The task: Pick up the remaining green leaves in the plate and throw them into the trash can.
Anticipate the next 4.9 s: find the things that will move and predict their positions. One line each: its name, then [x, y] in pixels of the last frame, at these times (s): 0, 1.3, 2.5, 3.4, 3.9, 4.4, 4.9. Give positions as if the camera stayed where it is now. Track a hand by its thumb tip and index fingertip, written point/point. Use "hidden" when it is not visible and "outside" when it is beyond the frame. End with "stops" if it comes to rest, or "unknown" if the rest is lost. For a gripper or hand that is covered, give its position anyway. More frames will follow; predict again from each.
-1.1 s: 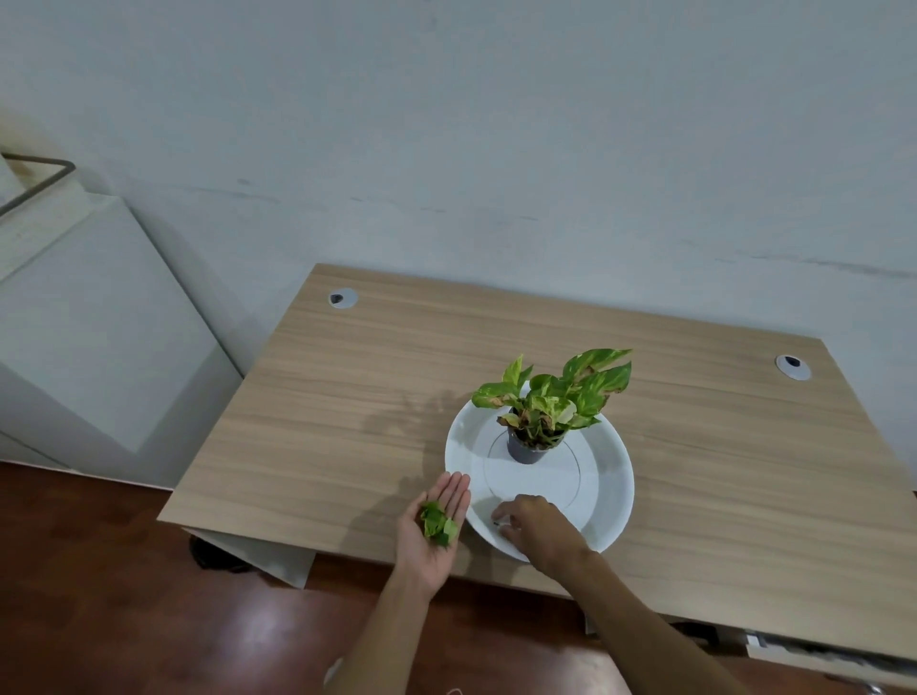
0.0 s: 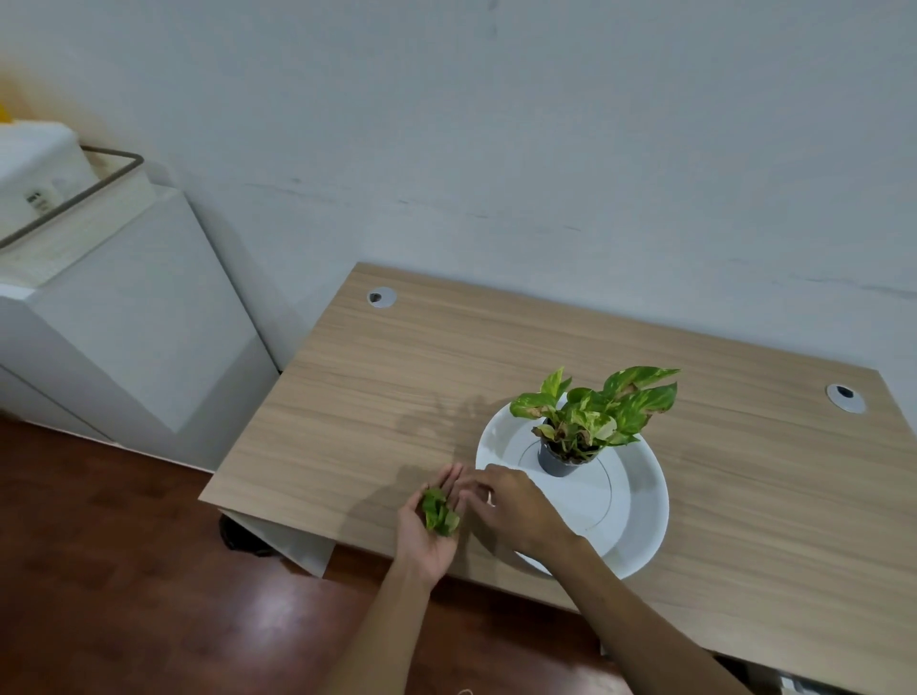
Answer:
bunch of green leaf pieces: [438, 513] [398, 533] [450, 541] [447, 523] [360, 507] [235, 472] [173, 449]
left hand: [431, 487]/[457, 469] [390, 511]/[415, 490] [447, 514]/[477, 502] [438, 500]/[468, 483] [353, 490]/[380, 466] [234, 455]/[263, 440] [174, 433]/[200, 420]
right hand: [463, 493]/[455, 489] [415, 509]/[421, 510] [533, 522]/[527, 528] [462, 510]/[465, 509] [392, 464]/[383, 452] [300, 446]/[309, 422] [268, 429]/[287, 398]

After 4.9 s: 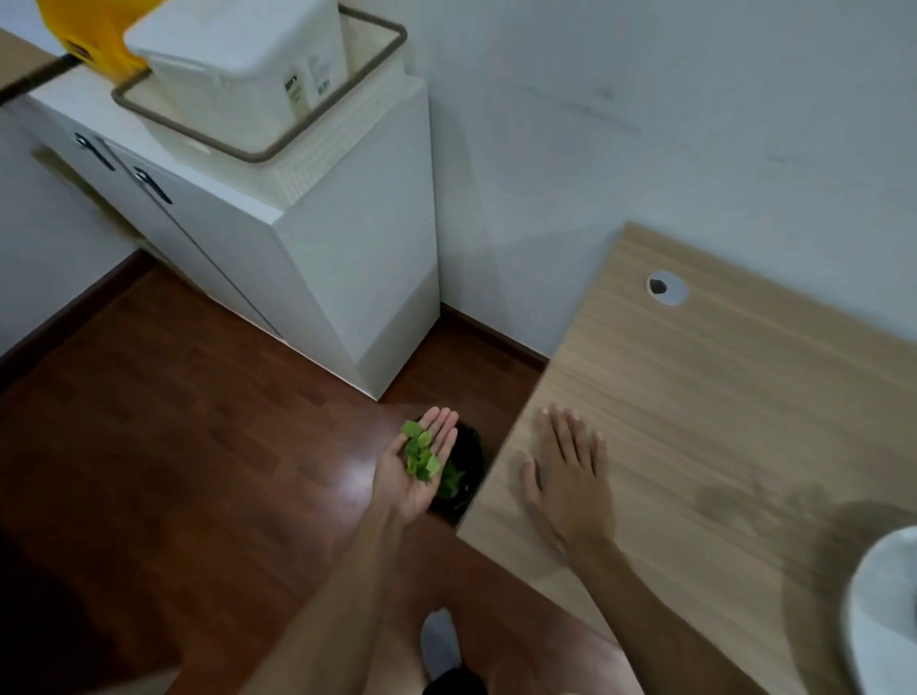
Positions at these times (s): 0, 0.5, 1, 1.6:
bunch of green leaf pieces: [420, 453] [416, 462] [433, 462] [452, 464]
left hand: [417, 429]/[443, 416] [416, 443]/[429, 436] [423, 448]/[433, 451] [417, 433]/[427, 445]

